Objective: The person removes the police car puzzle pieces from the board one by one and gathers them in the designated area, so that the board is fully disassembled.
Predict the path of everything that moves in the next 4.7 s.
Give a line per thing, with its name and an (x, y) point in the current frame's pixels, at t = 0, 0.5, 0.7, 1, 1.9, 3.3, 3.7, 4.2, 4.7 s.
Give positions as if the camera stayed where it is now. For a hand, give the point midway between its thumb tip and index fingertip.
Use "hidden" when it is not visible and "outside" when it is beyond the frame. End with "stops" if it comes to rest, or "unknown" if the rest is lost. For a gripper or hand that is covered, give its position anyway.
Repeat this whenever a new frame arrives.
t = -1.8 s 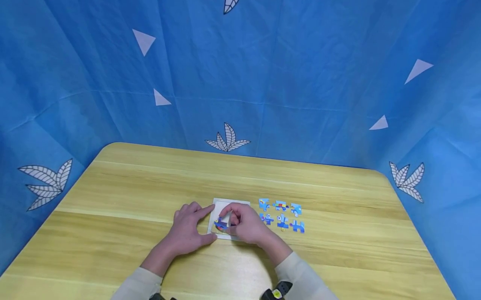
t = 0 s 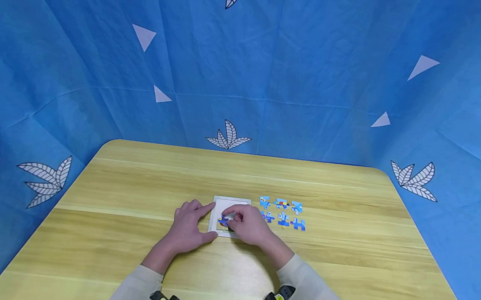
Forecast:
blue car-front corner puzzle piece: (223, 224) (223, 223) (223, 222) (223, 222) (259, 235) (266, 235) (265, 233) hidden hidden
right hand: (227, 218) (227, 224) (227, 224) (228, 223) (262, 237) (269, 237) (260, 233) (244, 225) (239, 224)

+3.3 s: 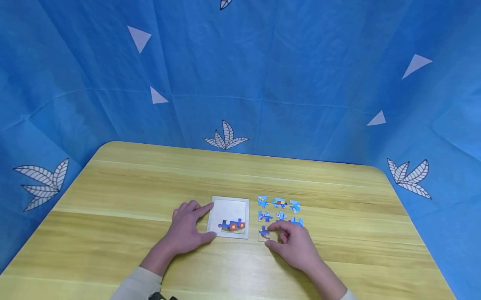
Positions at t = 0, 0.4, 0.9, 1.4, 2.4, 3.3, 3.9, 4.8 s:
right hand: (267, 236) (258, 233) (242, 225) (237, 224) stops

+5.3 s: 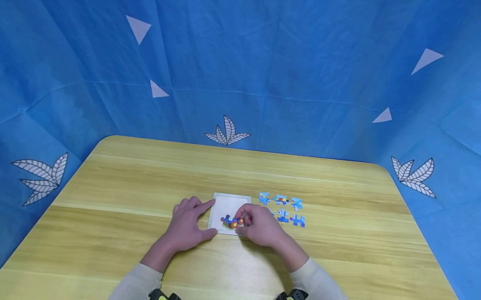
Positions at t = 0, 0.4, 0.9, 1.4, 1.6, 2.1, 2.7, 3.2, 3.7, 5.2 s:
blue edge puzzle piece with red wheel: (230, 223) (232, 222) (230, 224) (230, 224) (229, 223) (239, 220) (268, 226) (282, 232) (284, 235) hidden
right hand: (238, 224) (240, 225) (239, 222) (233, 224) (233, 223) (242, 220) (271, 225) (285, 231) (288, 237) (245, 222)

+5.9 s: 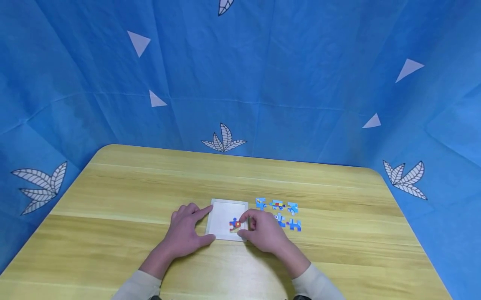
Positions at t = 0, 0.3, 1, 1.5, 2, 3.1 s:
corner puzzle piece with red wheel: (235, 225) (235, 226) (246, 227) (272, 233) (291, 237) (298, 241)
right hand: (240, 227) (240, 227) (251, 229) (277, 234) (295, 238) (302, 243)

